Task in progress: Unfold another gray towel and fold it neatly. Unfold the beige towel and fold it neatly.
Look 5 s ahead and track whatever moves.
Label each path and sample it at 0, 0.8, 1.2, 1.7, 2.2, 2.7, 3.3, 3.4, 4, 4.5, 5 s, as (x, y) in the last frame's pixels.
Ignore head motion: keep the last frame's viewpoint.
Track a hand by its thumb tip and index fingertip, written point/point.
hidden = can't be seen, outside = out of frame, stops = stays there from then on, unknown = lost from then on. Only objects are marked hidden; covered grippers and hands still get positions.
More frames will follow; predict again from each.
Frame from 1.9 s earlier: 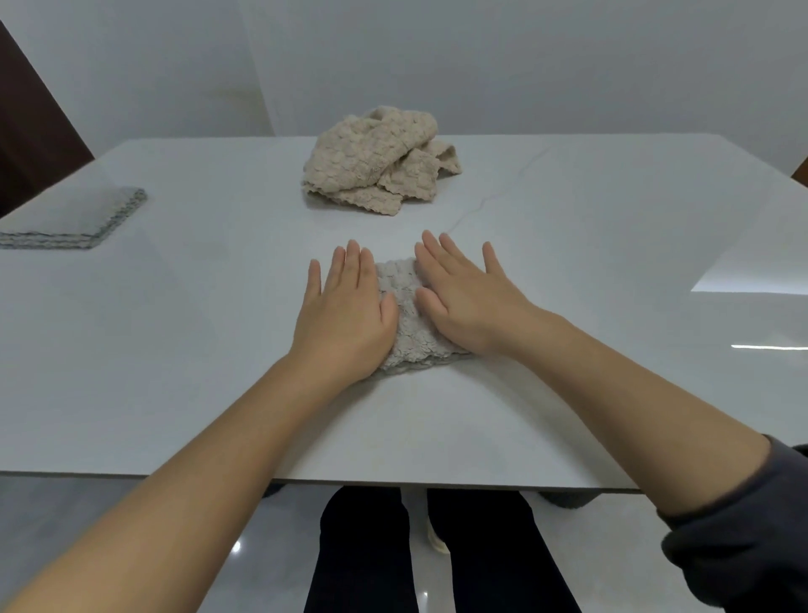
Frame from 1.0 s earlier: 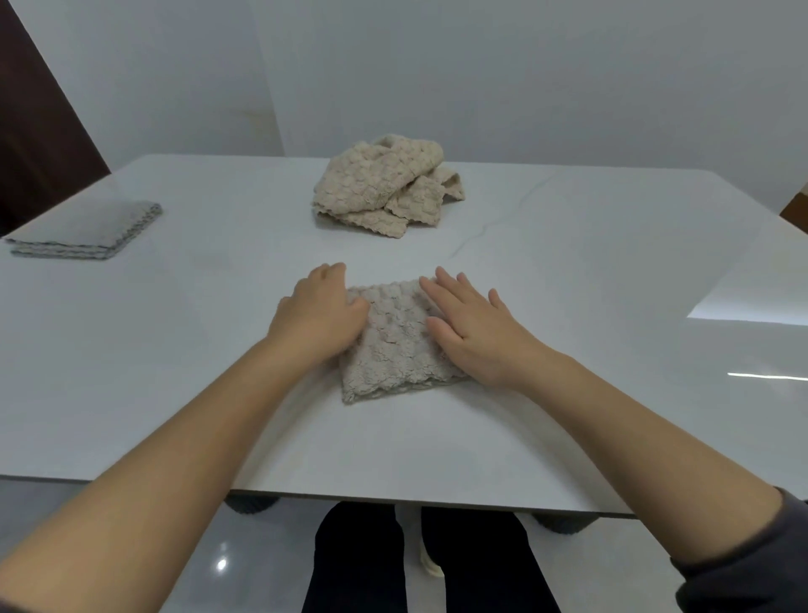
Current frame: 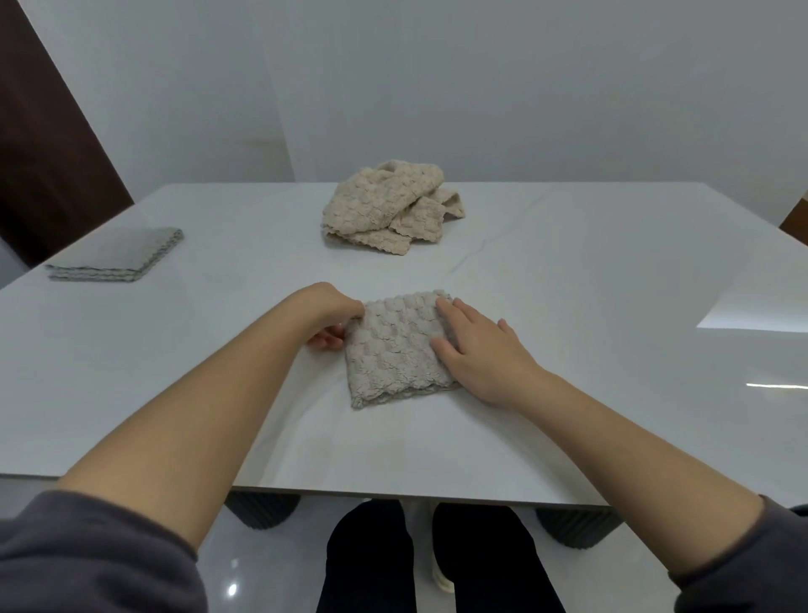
gray textured towel: (399, 348) (383, 338) (315, 324) (256, 271) (252, 245) (272, 215) (285, 194) stops
beige textured towel: (383, 196) (383, 196) (383, 196) (383, 196) (383, 196) (383, 196) (383, 196) (383, 196) (383, 196) (386, 186) (416, 249)
left hand: (357, 315)/(344, 321) (358, 305)/(357, 302) (290, 296)/(293, 297) (227, 242)/(223, 265) (231, 256)/(246, 223) (245, 228)/(258, 204) (263, 212)/(267, 180) (271, 211)/(276, 178) (367, 229)/(368, 212) (375, 139)/(367, 156) (391, 133)/(352, 156)
right hand: (436, 332)/(438, 297) (411, 332)/(428, 269) (360, 311)/(380, 266) (296, 243)/(312, 226) (264, 273)/(265, 228) (290, 234)/(288, 208) (302, 212)/(301, 188) (305, 205)/(300, 179) (389, 227)/(395, 198) (404, 161)/(398, 155) (408, 129)/(423, 128)

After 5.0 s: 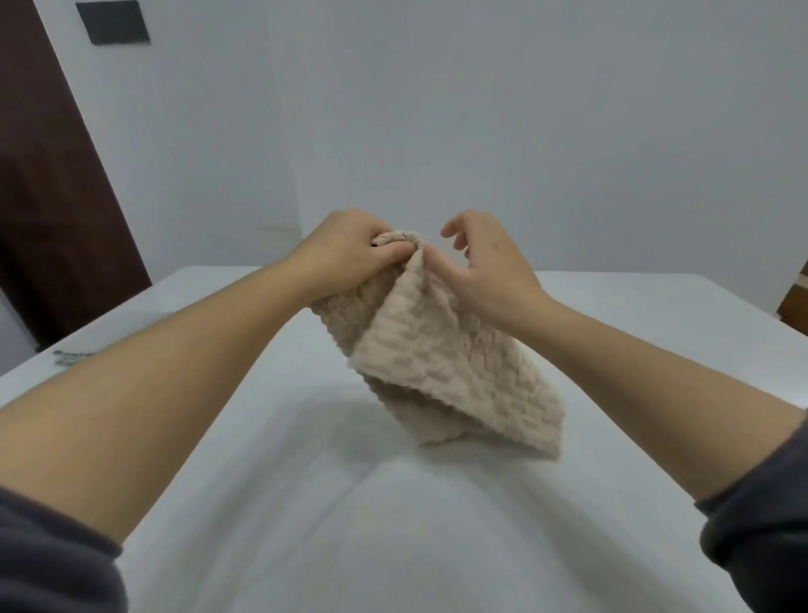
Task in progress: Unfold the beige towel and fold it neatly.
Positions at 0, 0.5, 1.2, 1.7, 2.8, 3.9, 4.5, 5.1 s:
beige textured towel: (432, 348) (396, 381) (437, 266) (452, 419) (447, 455) stops
left hand: (410, 243)/(373, 264) (435, 296)/(376, 294) (329, 206)/(350, 195) (347, 467)/(396, 436) (436, 385)/(420, 351) (418, 393)/(408, 361) (406, 453)/(386, 404) (406, 454)/(385, 405)
right hand: (428, 243)/(440, 239) (455, 326)/(439, 314) (551, 216)/(519, 199) (554, 480)/(517, 475) (470, 380)/(467, 351) (458, 393)/(459, 363) (458, 394)/(459, 364) (455, 456)/(454, 413)

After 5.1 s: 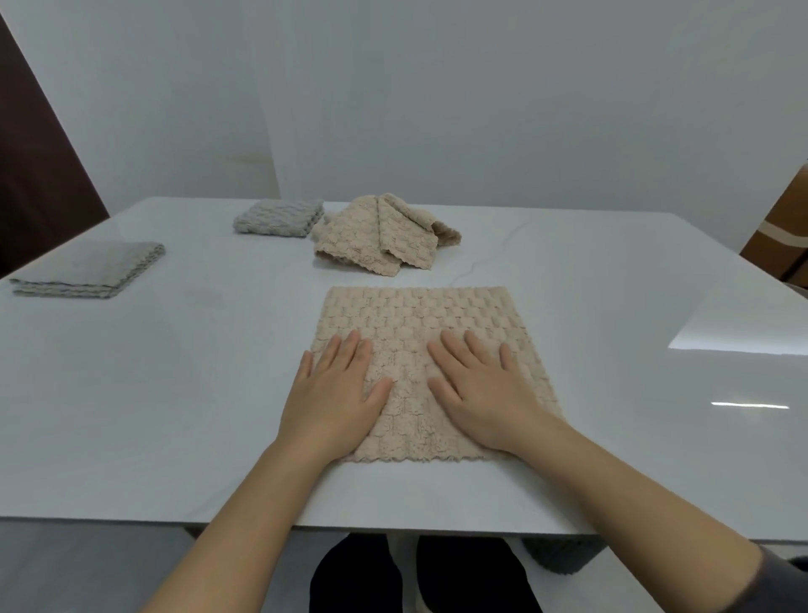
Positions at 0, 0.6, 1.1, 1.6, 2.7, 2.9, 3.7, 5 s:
beige textured towel: (418, 370) (418, 370) (424, 366) (420, 368) (416, 338) (416, 338) (416, 312) (422, 319)
left hand: (386, 370)/(365, 328) (395, 452)/(384, 434) (359, 431)/(377, 419) (316, 407)/(317, 418) (337, 305)/(336, 305) (338, 306)/(334, 301) (311, 262)/(313, 286) (325, 262)/(337, 279)
right hand: (433, 372)/(432, 335) (496, 398)/(489, 377) (518, 415)/(490, 383) (546, 390)/(543, 407) (495, 307)/(496, 304) (498, 309)/(496, 301) (511, 265)/(515, 267) (521, 266)/(516, 275)

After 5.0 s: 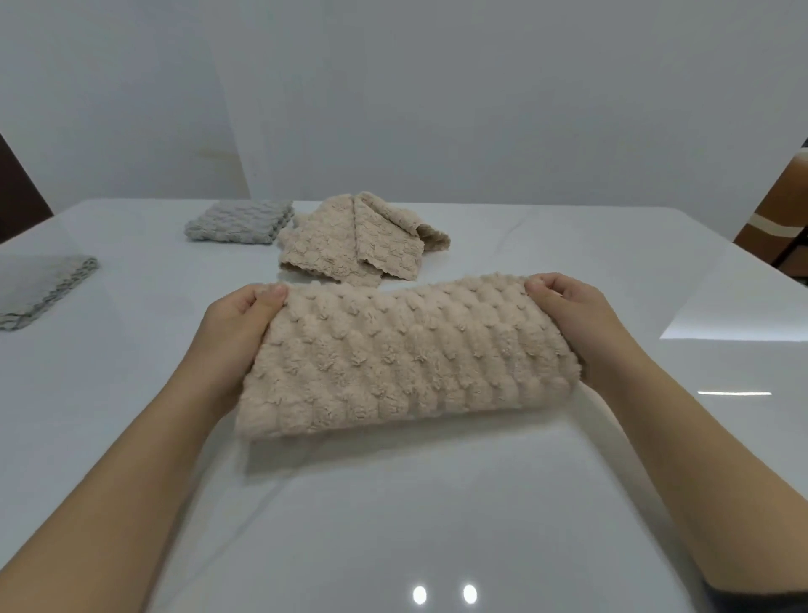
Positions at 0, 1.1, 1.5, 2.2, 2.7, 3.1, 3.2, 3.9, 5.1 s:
beige textured towel: (407, 354) (405, 373) (405, 373) (405, 373) (399, 372) (395, 374) (396, 375) (387, 370) (459, 372)
left hand: (283, 284)/(299, 304) (347, 355)/(331, 315) (345, 357)/(330, 316) (361, 356)/(342, 318) (308, 327)/(304, 324) (310, 323)/(295, 342) (309, 327)/(296, 347) (298, 332)/(299, 346) (435, 334)/(422, 297)
right hand: (526, 281)/(519, 292) (425, 341)/(430, 300) (453, 353)/(462, 316) (462, 354)/(474, 316) (407, 349)/(415, 308) (402, 355)/(411, 315) (402, 356)/(410, 316) (396, 354)/(405, 310) (478, 305)/(480, 275)

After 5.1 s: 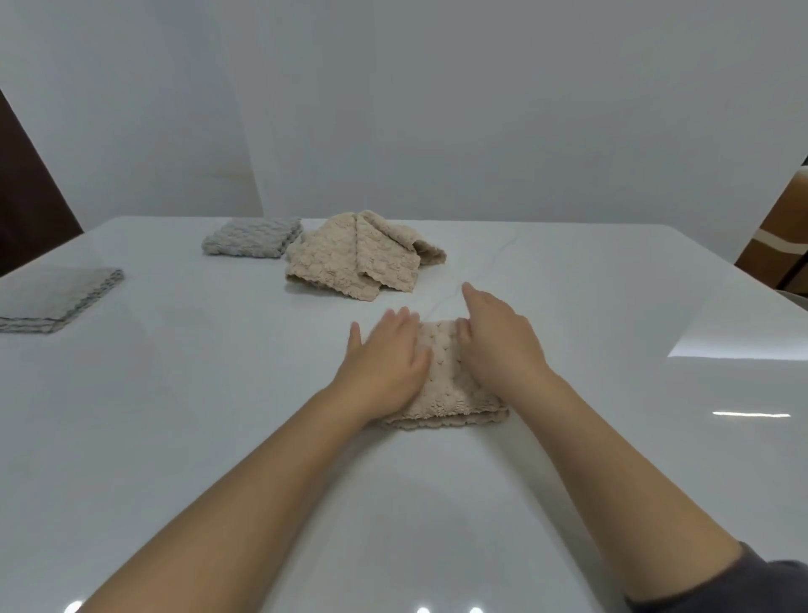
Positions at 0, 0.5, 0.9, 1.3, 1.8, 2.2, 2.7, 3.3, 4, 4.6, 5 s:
beige textured towel: (443, 374) (428, 383) (423, 384) (418, 388) (441, 397) (428, 388) (431, 391) (431, 391) (410, 393) (404, 382) (395, 381)
left hand: (424, 340)/(414, 307) (390, 358)/(388, 334) (391, 368)/(371, 353) (385, 378)/(356, 347) (421, 361)/(418, 320) (393, 365)/(375, 332) (397, 365)/(379, 329) (401, 356)/(384, 311) (386, 443)/(381, 339) (393, 371)/(369, 329) (382, 372)/(358, 332)
right hand: (463, 314)/(467, 286) (438, 335)/(449, 302) (428, 343)/(446, 316) (424, 343)/(438, 314) (460, 338)/(459, 310) (485, 358)/(476, 341) (461, 373)/(447, 334) (456, 334)/(447, 303) (425, 346)/(424, 318) (413, 364)/(408, 327) (414, 362)/(409, 322)

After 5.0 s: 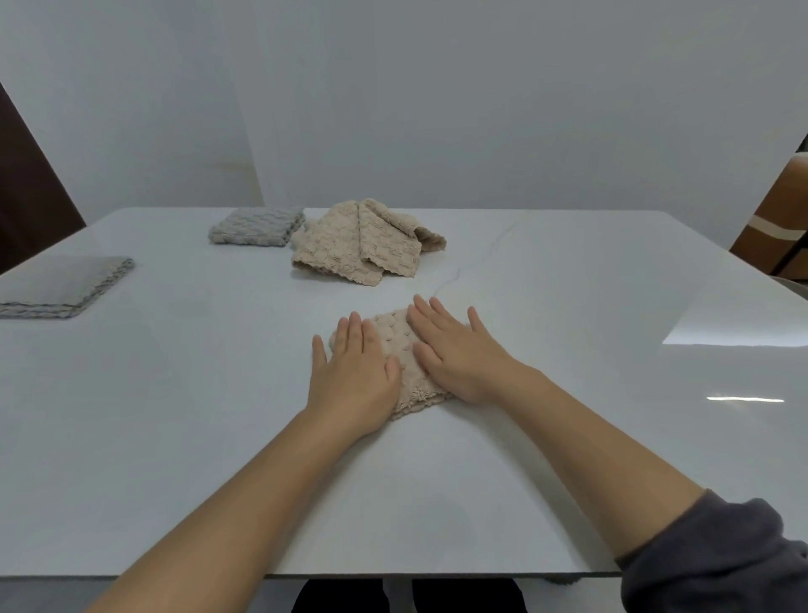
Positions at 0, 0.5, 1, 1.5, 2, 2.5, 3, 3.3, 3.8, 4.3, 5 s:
beige textured towel: (401, 358) (401, 358) (401, 358) (396, 365) (400, 341) (394, 336) (393, 333) (405, 334) (456, 308) (497, 251) (504, 223)
left hand: (388, 351)/(364, 313) (385, 350)/(362, 312) (391, 356)/(371, 318) (355, 334)/(345, 341) (354, 294)/(361, 293) (338, 295)/(334, 308) (335, 288)/(345, 317) (354, 305)/(354, 328) (414, 273)/(393, 264) (480, 262)/(477, 246) (495, 234)/(492, 223)
right hand: (418, 340)/(413, 304) (413, 343)/(407, 310) (407, 350)/(398, 315) (419, 344)/(416, 298) (420, 300)/(415, 320) (425, 291)/(436, 321) (436, 288)/(443, 318) (443, 306)/(443, 323) (494, 278)/(496, 274) (527, 244)/(531, 224) (524, 214)/(517, 212)

